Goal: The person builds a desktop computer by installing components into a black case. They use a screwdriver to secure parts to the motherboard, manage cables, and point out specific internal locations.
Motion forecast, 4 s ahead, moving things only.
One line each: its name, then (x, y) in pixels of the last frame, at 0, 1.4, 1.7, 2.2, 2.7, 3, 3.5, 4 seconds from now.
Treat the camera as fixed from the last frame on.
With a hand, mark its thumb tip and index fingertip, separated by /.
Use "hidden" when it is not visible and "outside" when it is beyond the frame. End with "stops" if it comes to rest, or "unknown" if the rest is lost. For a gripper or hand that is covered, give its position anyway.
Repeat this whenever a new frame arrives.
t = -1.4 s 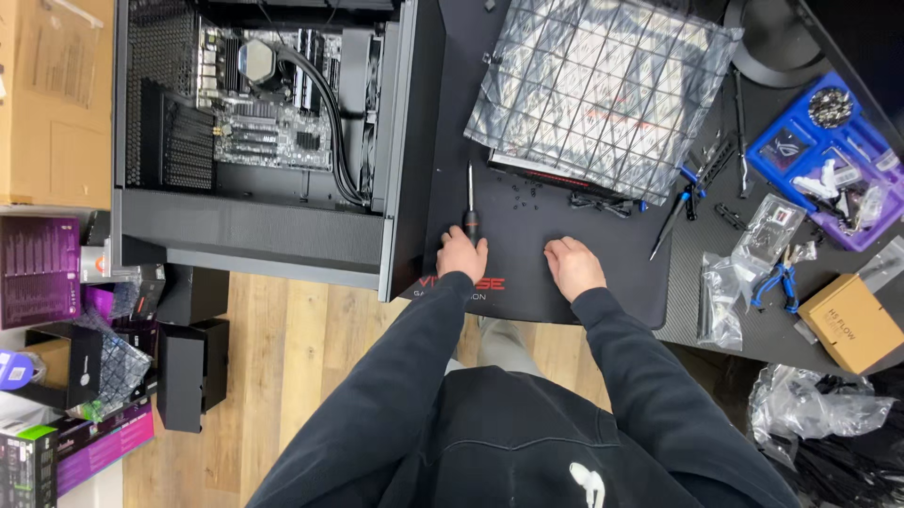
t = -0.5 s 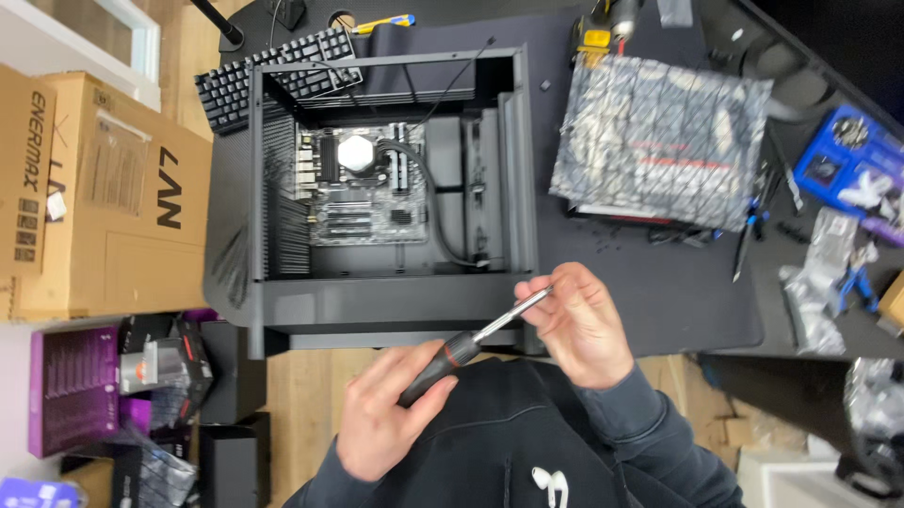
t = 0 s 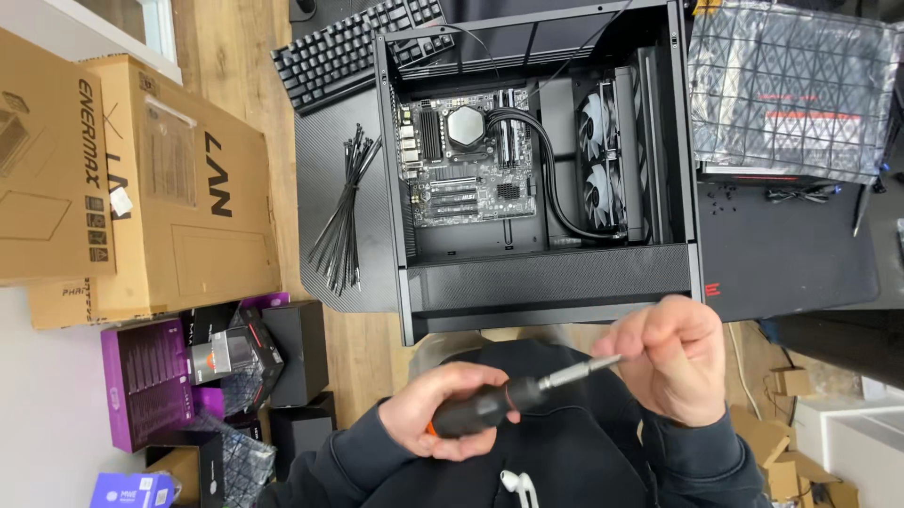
black and orange screwdriver: (520, 394) (483, 63) (484, 66) (484, 66) (490, 64) (493, 63) (496, 66) (498, 69)
left hand: (490, 377)/(512, 412) (481, 74)/(482, 52) (482, 76)/(485, 55) (482, 75)/(485, 53) (484, 79)/(486, 70) (495, 68)/(478, 76) (481, 76)/(480, 77) (499, 75)/(482, 74)
right hand: (654, 324)/(643, 327) (656, 214)/(701, 189) stops

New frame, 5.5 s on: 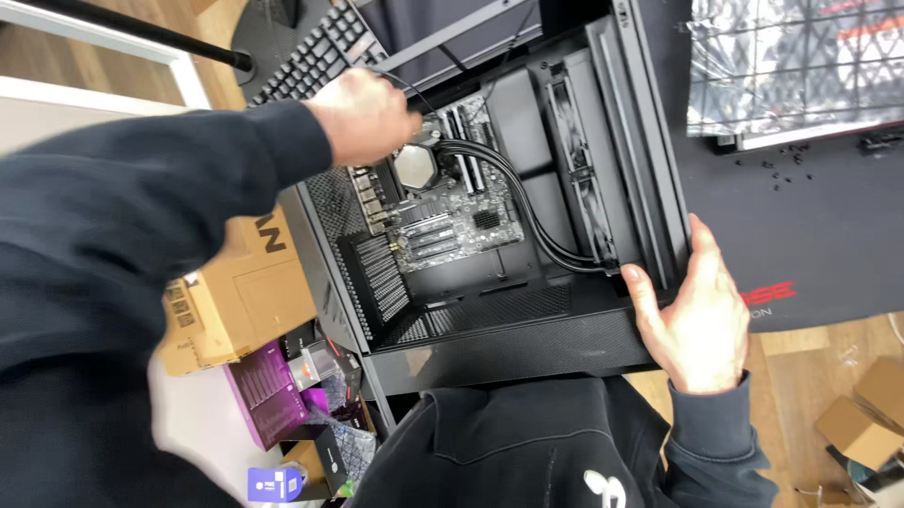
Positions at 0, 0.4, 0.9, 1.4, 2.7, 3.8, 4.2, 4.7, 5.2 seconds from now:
black and orange screwdriver: hidden (407, 106) (415, 114) (374, 276) (429, 484) (445, 264) (454, 256) stops
left hand: (395, 135)/(393, 125) (403, 121)/(402, 111) (392, 122)/(402, 121) (365, 319)/(364, 273) outside/(406, 470) (429, 282)/(431, 272) (456, 266)/(446, 267) (452, 269)/(443, 259) (443, 275)/(444, 272)
right hand: (629, 270)/(692, 220) (630, 269)/(694, 222) (671, 271)/(721, 225) (810, 179)/(817, 172) (553, 414)/(553, 413) (640, 290)/(708, 234) (636, 289)/(706, 234) (636, 295)/(705, 240) (634, 298)/(707, 242)

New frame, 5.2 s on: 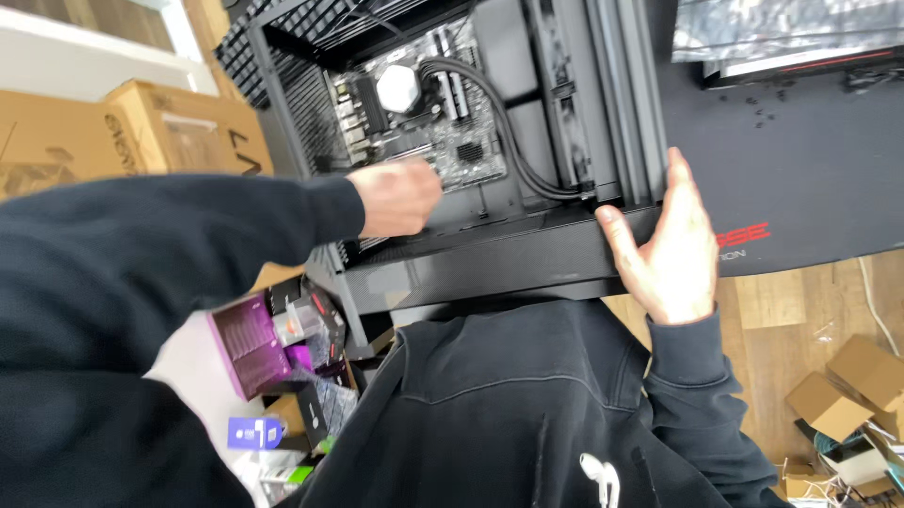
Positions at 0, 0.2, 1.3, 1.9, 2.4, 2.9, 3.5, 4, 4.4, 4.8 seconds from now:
black and orange screwdriver: (437, 179) (439, 181) (439, 189) (442, 184) (447, 180) (376, 236) (395, 307) (387, 352) (395, 359) (388, 344)
small black screw: hidden hidden hidden hidden hidden hidden hidden (528, 266) (533, 278) (482, 278)
left hand: (421, 198)/(422, 197) (433, 193)/(428, 194) (426, 206)/(430, 196) (431, 198)/(431, 191) (429, 189)/(441, 184) (369, 271)/(372, 229) (381, 352)/(372, 310) (371, 386)/(366, 356) (374, 391)/(373, 359) (345, 369)/(382, 340)
right hand: (601, 207)/(675, 150) (600, 209)/(675, 150) (600, 207)/(674, 150) (602, 204)/(677, 146) (776, 175)/(808, 144) (775, 121)/(784, 119) (632, 231)/(616, 237) (536, 255)/(526, 248) (541, 271)/(530, 264) (419, 341)/(440, 276)

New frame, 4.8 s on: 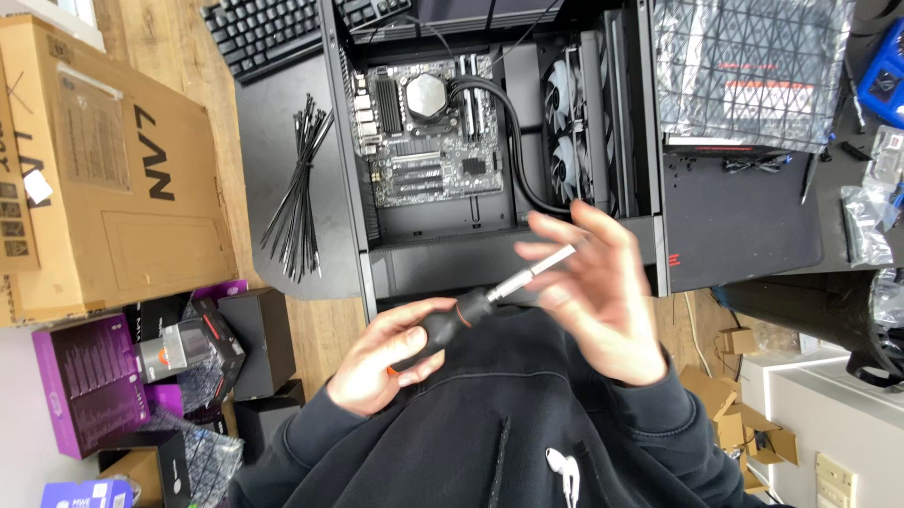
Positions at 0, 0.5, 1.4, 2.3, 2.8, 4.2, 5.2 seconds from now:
black and orange screwdriver: (469, 309) (433, 222) (486, 125) hidden hidden (520, 142) (524, 154)
black liquid cooler tubes: (511, 121) (514, 123) (511, 97) (473, 81) (523, 134) stops
small black screw: (581, 244) (489, 152) hidden hidden hidden hidden hidden
left hand: (424, 333)/(455, 308) (417, 270)/(407, 228) (474, 141)/(479, 127) (510, 130)/(511, 128) (510, 137)/(498, 133) (508, 148)/(500, 150) (514, 157)/(515, 144)
right hand: (565, 281)/(585, 227) (507, 164)/(529, 138) (532, 129)/(522, 105) (513, 116)/(518, 110) (672, 175)/(679, 159) (648, 214)/(679, 185) (688, 206)/(695, 191)

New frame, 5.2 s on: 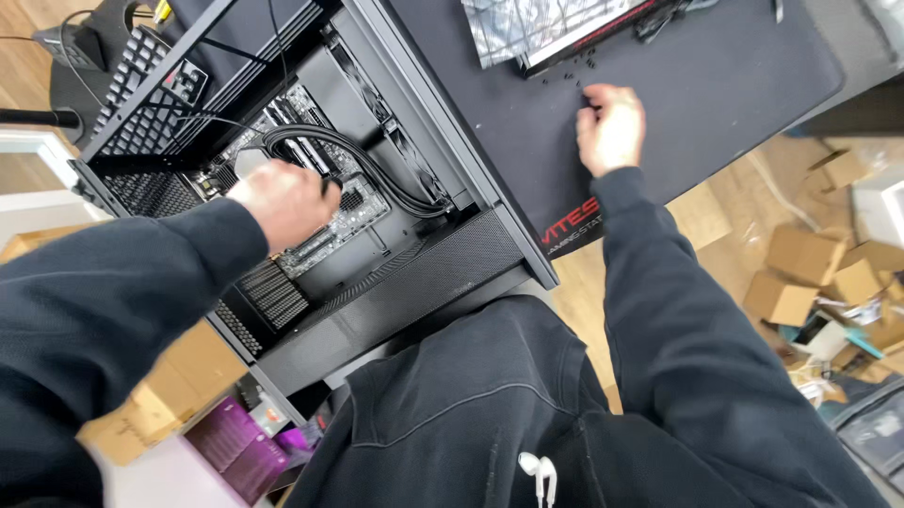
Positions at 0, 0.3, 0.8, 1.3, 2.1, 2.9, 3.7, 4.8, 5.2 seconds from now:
black and orange screwdriver: (331, 185) (291, 188) (268, 382) (249, 425) (245, 387) (174, 402) (165, 84) hidden hidden
thin black cooler cables: (280, 48) (280, 48) (280, 48) (280, 48) hidden (194, 119) hidden hidden hidden
small black screw: hidden hidden hidden (325, 307) (256, 271) (163, 292) hidden hidden hidden
left hand: (317, 197)/(314, 180) (292, 223)/(279, 201) (255, 440)/(244, 397) (240, 472)/(224, 431) (210, 440)/(248, 384) (148, 462)/(176, 403) (172, 107)/(161, 83) (220, 66)/(214, 68) (204, 70)/(194, 65)
right hand: (588, 109)/(588, 86) (578, 88)/(582, 91) (364, 267)/(368, 263) (322, 303)/(329, 299) (174, 248)/(183, 179) (180, 140)/(198, 154) (251, 271)/(278, 274) (266, 260)/(289, 267) (272, 262)/(293, 267)

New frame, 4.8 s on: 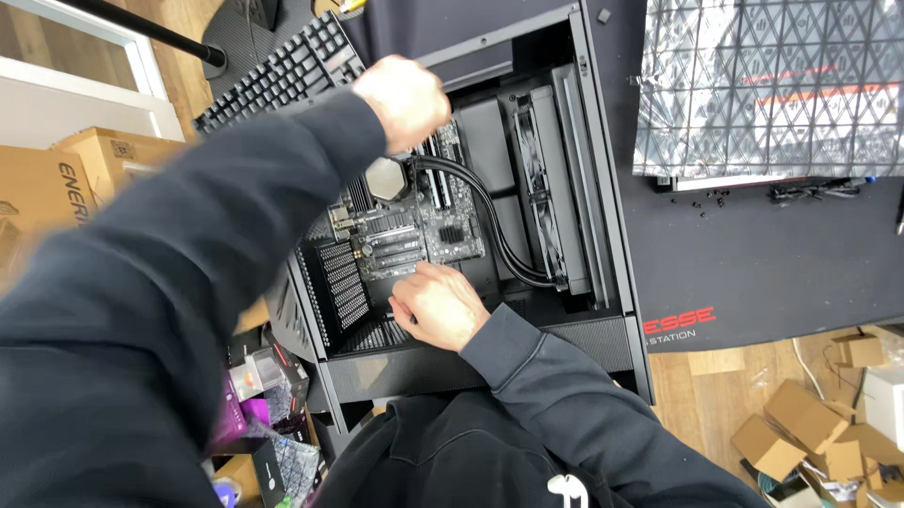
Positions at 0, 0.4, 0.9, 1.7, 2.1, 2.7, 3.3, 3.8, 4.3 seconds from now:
black and orange screwdriver: hidden hidden (447, 116) hidden hidden hidden hidden (260, 410) (309, 387)
left hand: (430, 119)/(420, 116) (420, 121)/(412, 113) (437, 132)/(411, 121) (414, 111)/(416, 119) (432, 115)/(420, 112) (433, 121)/(420, 130) (392, 136)/(388, 143) (255, 442)/(252, 416) (304, 426)/(297, 395)
right hand: (398, 296)/(419, 312) (400, 299)/(420, 312) (405, 300)/(420, 311) (405, 300)/(418, 310) (402, 300)/(416, 310) (404, 301)/(419, 309) (395, 299)/(421, 307) (501, 228)/(516, 192) (711, 389)/(710, 382)

